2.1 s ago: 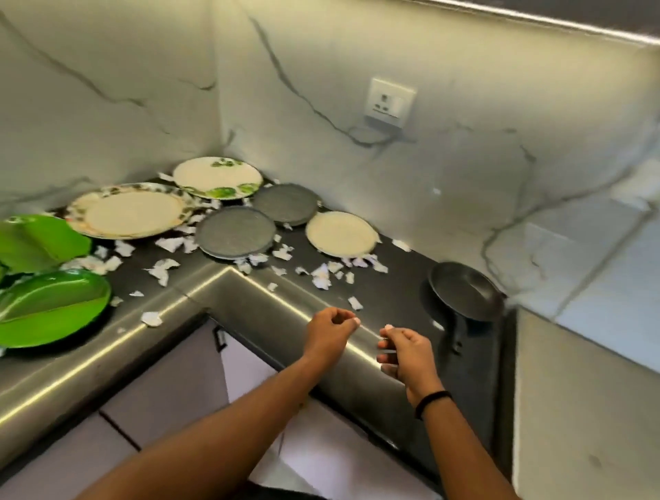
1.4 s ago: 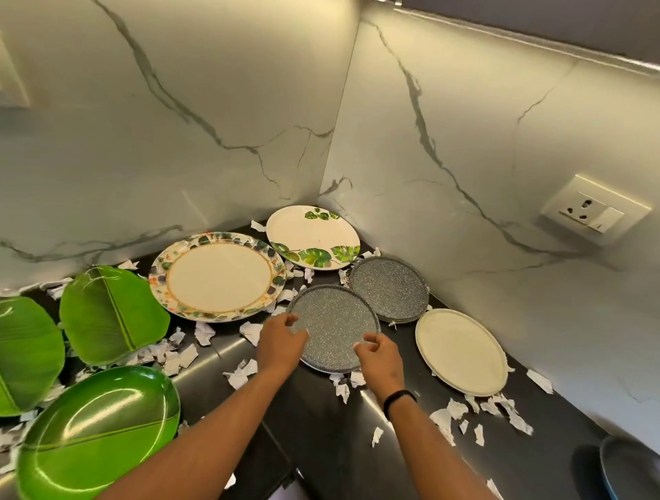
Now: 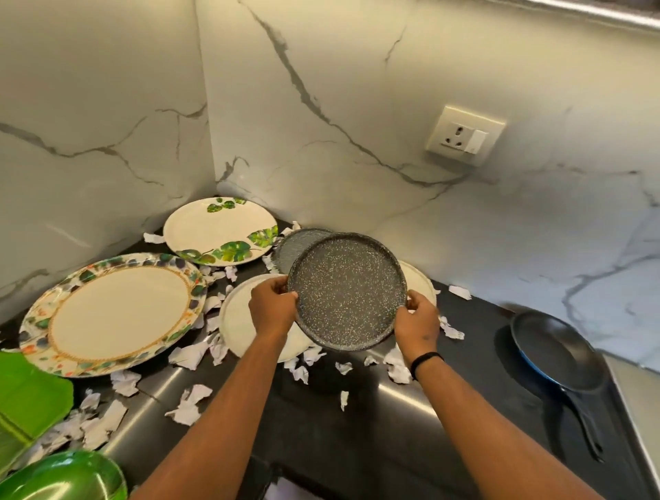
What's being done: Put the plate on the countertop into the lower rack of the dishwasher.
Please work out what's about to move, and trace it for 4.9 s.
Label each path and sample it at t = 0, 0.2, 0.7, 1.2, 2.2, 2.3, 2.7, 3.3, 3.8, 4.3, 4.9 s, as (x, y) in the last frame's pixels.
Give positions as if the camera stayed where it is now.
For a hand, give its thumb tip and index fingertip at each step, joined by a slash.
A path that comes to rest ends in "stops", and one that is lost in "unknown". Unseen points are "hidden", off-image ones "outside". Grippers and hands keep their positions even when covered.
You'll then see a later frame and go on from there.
gray speckled plate: (346, 292) (415, 314) outside outside outside outside outside outside outside outside outside
left hand: (294, 296)/(293, 280) (349, 313)/(351, 299) (556, 449)/(565, 436) outside outside outside outside outside outside outside outside
right hand: (404, 313)/(397, 301) (464, 339)/(457, 333) outside outside outside outside outside outside outside outside outside

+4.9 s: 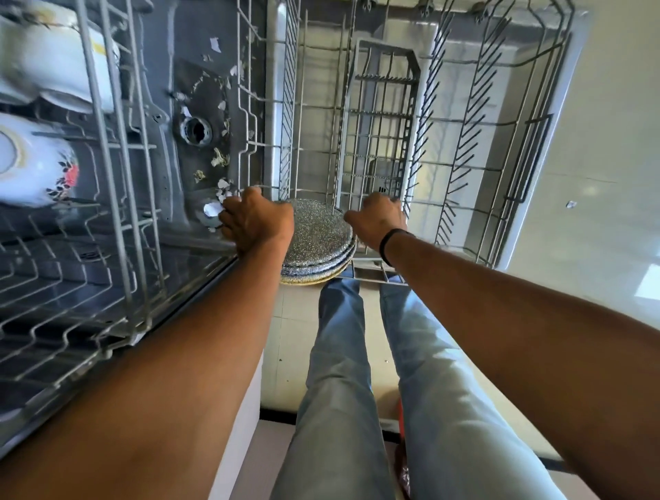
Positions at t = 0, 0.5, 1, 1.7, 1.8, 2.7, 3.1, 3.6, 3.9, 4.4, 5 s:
left hand: (281, 206)/(262, 195) (212, 30)/(154, 23) unknown
right hand: (350, 215)/(359, 213) outside/(333, 14) unknown

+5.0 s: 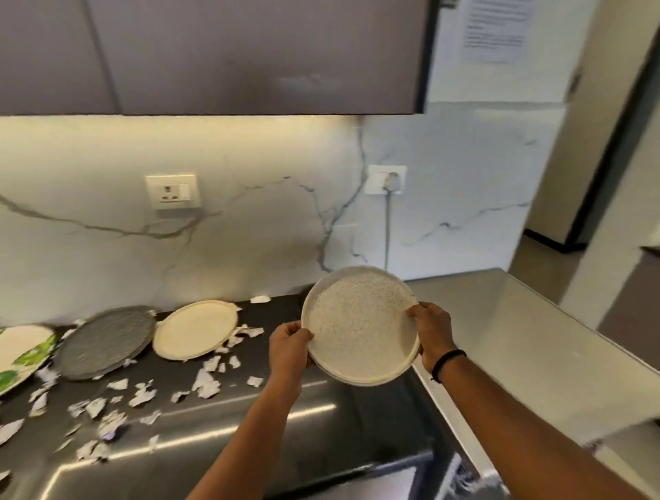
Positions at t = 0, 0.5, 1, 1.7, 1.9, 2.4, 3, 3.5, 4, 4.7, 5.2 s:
off-white speckled plate: (361, 326) (546, 407) outside outside outside outside outside stops
left hand: (309, 336)/(309, 326) (472, 389)/(476, 382) (593, 404)/(592, 424) outside outside outside outside outside outside outside outside
right hand: (409, 313)/(403, 312) (602, 416)/(591, 417) outside outside outside outside outside outside outside outside outside

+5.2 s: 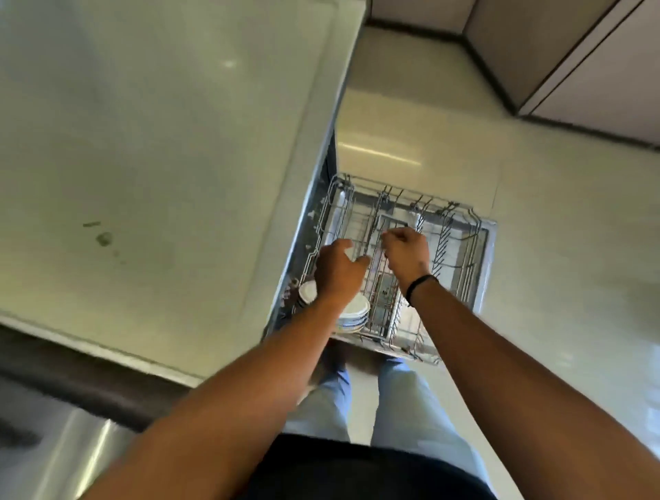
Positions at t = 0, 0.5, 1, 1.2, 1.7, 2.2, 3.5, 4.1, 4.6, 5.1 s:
cream round plate: hidden hidden outside outside outside outside outside outside outside (59, 460)
left hand: (368, 258)/(353, 244) (330, 228)/(330, 219) (98, 317)/(88, 305) outside outside outside outside outside outside outside
right hand: (383, 239)/(380, 238) (406, 158)/(398, 164) (128, 202)/(132, 216) outside outside outside outside outside outside (66, 437)/(68, 429)

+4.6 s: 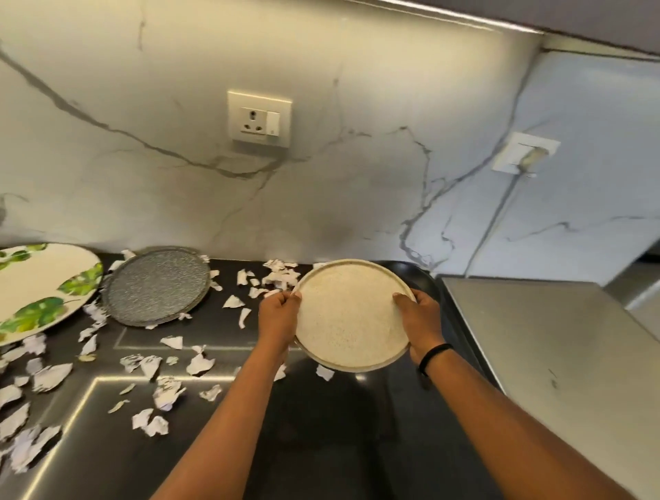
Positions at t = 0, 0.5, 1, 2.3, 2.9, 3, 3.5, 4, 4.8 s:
cream round plate: (353, 315) (588, 458) outside outside outside outside outside outside outside
left hand: (295, 293)/(304, 302) (534, 392)/(546, 414) outside outside outside outside outside outside outside
right hand: (397, 296)/(398, 290) outside outside outside outside outside outside outside outside

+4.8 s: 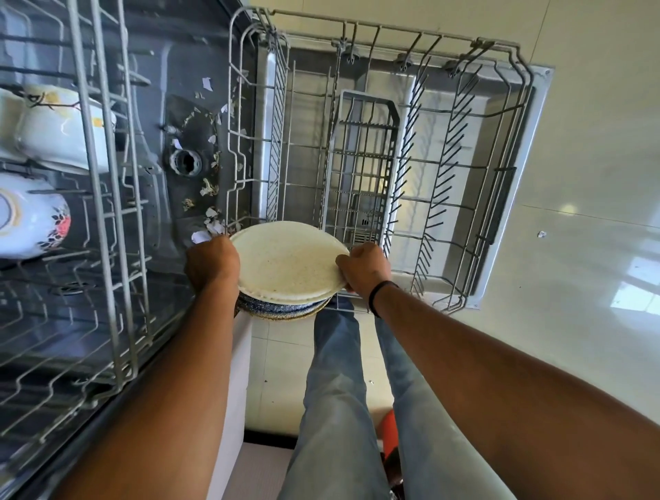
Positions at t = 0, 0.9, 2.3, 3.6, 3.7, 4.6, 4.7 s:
cream round plate: (288, 261) (288, 252) (285, 335) hidden hidden hidden hidden
left hand: (215, 238)/(220, 248) (235, 247)/(222, 242) (316, 221)/(306, 204) unknown
right hand: (341, 264)/(342, 266) (343, 264)/(340, 259) (369, 199)/(370, 218) unknown

